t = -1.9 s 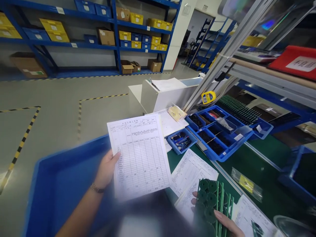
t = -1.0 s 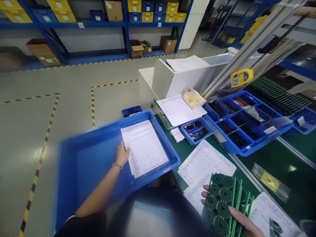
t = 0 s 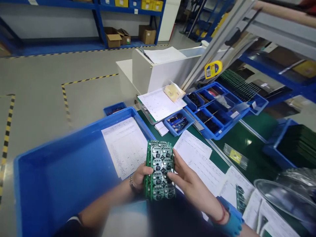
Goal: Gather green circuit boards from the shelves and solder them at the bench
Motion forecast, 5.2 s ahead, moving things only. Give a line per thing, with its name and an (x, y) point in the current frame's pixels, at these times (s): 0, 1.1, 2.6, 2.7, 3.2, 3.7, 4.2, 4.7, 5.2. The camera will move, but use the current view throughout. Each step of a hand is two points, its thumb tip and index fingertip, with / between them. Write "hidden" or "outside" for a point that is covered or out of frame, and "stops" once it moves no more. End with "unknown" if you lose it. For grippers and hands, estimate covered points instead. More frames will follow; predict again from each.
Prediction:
stack of green circuit boards: (160, 170) (164, 175) (171, 182) (171, 182) (165, 175) (167, 176) (174, 181) (173, 182) (173, 179)
left hand: (155, 172)/(165, 162) (156, 176)/(167, 165) (154, 171)/(162, 168) (154, 171)/(162, 168) (162, 170)/(172, 170) (162, 168)/(168, 163) (155, 173)/(163, 163) (154, 175)/(163, 168) (161, 172)/(176, 166)
right hand: (170, 170)/(173, 148) (176, 183)/(181, 153) (192, 203)/(194, 156) (192, 203)/(194, 157) (169, 186)/(179, 154) (174, 185)/(181, 153) (198, 215)/(193, 161) (196, 215)/(193, 161) (177, 189)/(186, 154)

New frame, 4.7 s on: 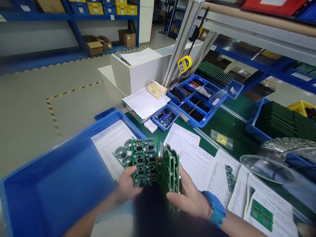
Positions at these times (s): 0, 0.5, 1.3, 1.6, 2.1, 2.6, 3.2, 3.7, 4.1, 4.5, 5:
stack of green circuit boards: (153, 169) (155, 167) (160, 172) (160, 172) (160, 172) (160, 173) (160, 172) (152, 162) (139, 166) (132, 170) (143, 174)
left hand: (138, 167)/(146, 158) (143, 162)/(158, 155) (131, 160)/(153, 156) (132, 160)/(154, 156) (132, 161)/(155, 156) (133, 160)/(155, 157) (133, 160)/(155, 157) (140, 158)/(154, 152) (139, 165)/(142, 154) (131, 174)/(128, 153) (150, 185)/(139, 151)
right hand: (167, 190)/(168, 147) (159, 175)/(165, 143) (169, 198)/(170, 151) (169, 197)/(170, 151) (169, 197)/(170, 151) (170, 198)/(172, 151) (169, 196)/(171, 150) (154, 171)/(165, 139) (137, 170)/(140, 143) (127, 174)/(132, 146) (139, 177)/(144, 152)

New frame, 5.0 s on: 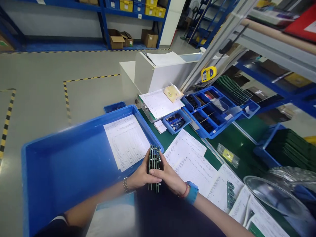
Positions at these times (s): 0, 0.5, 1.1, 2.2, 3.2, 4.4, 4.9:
left hand: (161, 180)/(152, 147) (166, 184)/(160, 149) (151, 177)/(160, 165) (159, 181)/(161, 166) (159, 181)/(161, 167) (161, 182)/(162, 166) (164, 183)/(162, 164)
right hand: (152, 169)/(157, 149) (159, 171)/(161, 153) (167, 164)/(165, 150) (158, 171)/(163, 149) (158, 171)/(163, 149) (158, 172)/(162, 150) (156, 171)/(160, 153)

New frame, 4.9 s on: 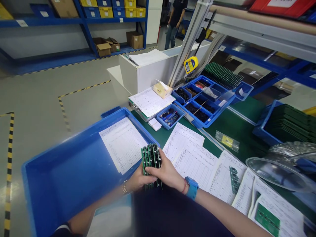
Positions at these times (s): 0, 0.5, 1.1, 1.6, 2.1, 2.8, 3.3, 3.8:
stack of green circuit boards: (152, 165) (156, 164) (155, 166) (156, 167) (153, 164) (135, 156) (124, 143) (128, 145)
left hand: (156, 178)/(155, 160) (139, 153)/(148, 151) (145, 158)/(147, 151) (145, 172)/(148, 150) (146, 174)/(145, 149) (135, 160)/(132, 147) (125, 147)/(128, 135) (126, 148)/(128, 132)
right hand: (148, 168)/(151, 150) (160, 158)/(158, 150) (160, 163)/(156, 150) (161, 163)/(157, 156) (154, 160)/(153, 150) (133, 155)/(136, 143) (164, 167)/(164, 160) (187, 188)/(186, 182)

